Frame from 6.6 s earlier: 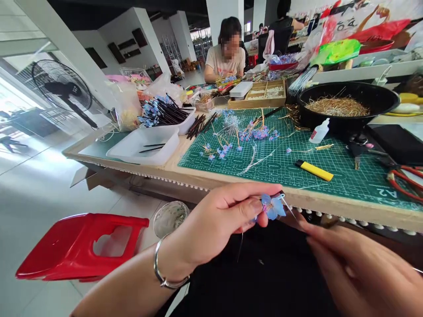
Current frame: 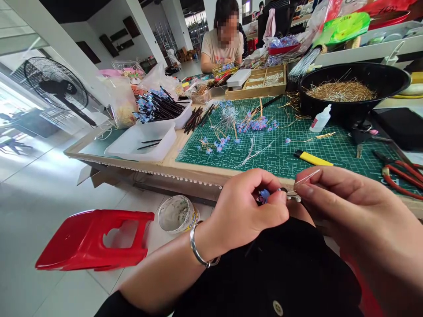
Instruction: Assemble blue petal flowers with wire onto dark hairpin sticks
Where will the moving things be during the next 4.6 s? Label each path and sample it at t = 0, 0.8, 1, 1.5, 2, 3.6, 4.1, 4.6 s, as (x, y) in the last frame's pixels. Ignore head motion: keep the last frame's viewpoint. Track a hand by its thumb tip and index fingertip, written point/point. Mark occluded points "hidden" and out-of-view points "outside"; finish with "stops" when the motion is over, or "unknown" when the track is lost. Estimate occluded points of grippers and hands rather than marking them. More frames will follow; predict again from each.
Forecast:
dark hairpin stick with blue flower: (266, 195) (255, 189) (255, 191) (260, 199) (272, 205) (253, 210) (256, 184) (286, 197)
left hand: (287, 199)/(279, 199) (273, 189)/(269, 192) (272, 191)/(268, 190) (271, 197)/(271, 196) (290, 208)/(286, 206) (260, 185)/(259, 192) (260, 159)/(261, 170) (299, 171)/(303, 183)
right hand: (289, 186)/(293, 197) (293, 172)/(292, 185) (286, 189)/(289, 200) (291, 171)/(297, 189) (305, 159)/(309, 174) unknown

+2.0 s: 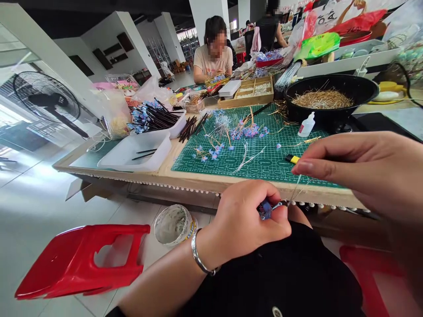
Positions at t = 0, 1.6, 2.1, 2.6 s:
dark hairpin stick with blue flower: (266, 210) (248, 216) (250, 190) (279, 200)
left hand: (282, 212)/(278, 210) (254, 191)/(252, 197) (252, 166)/(254, 176) (289, 176)/(293, 186)

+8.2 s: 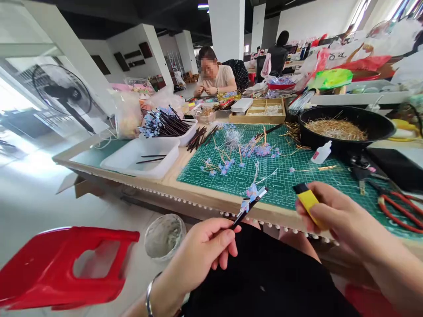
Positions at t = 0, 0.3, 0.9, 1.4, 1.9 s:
dark hairpin stick with blue flower: (247, 205) (243, 212) (235, 215) (234, 219) (235, 220)
yellow lighter: (310, 205) (293, 232) (270, 230) (274, 230) (269, 238)
left hand: (233, 229)/(239, 231) (232, 234)/(237, 238) (225, 236)/(230, 242) (223, 236)/(227, 236) (215, 236)/(219, 230)
right hand: (304, 206)/(299, 208) (281, 195)/(271, 233) (259, 211)/(262, 236) (260, 203)/(264, 236) (259, 209)/(255, 244)

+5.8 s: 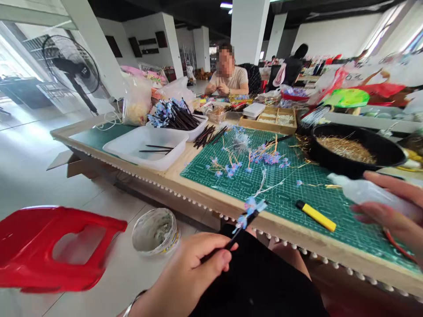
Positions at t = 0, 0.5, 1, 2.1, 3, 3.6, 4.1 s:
dark hairpin stick with blue flower: (245, 219) (227, 196) (256, 214) (262, 246) (281, 289) outside outside
small white glue bottle: hidden (343, 165) (330, 168) stops
left hand: (230, 249)/(235, 256) (200, 207)/(211, 202) (217, 205)/(225, 200) (230, 223)/(234, 219) (245, 244)/(247, 239) (262, 268)/(257, 263) (262, 271)/(262, 264)

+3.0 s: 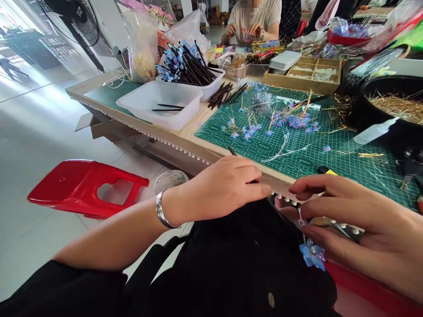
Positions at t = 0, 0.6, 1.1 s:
dark hairpin stick with blue flower: (297, 231) (303, 258) (302, 260)
left hand: (264, 193)/(265, 192) (279, 214)/(272, 212) (278, 217)/(277, 213)
right hand: (303, 225)/(294, 219) (287, 238)/(299, 254) (310, 253)/(292, 260)

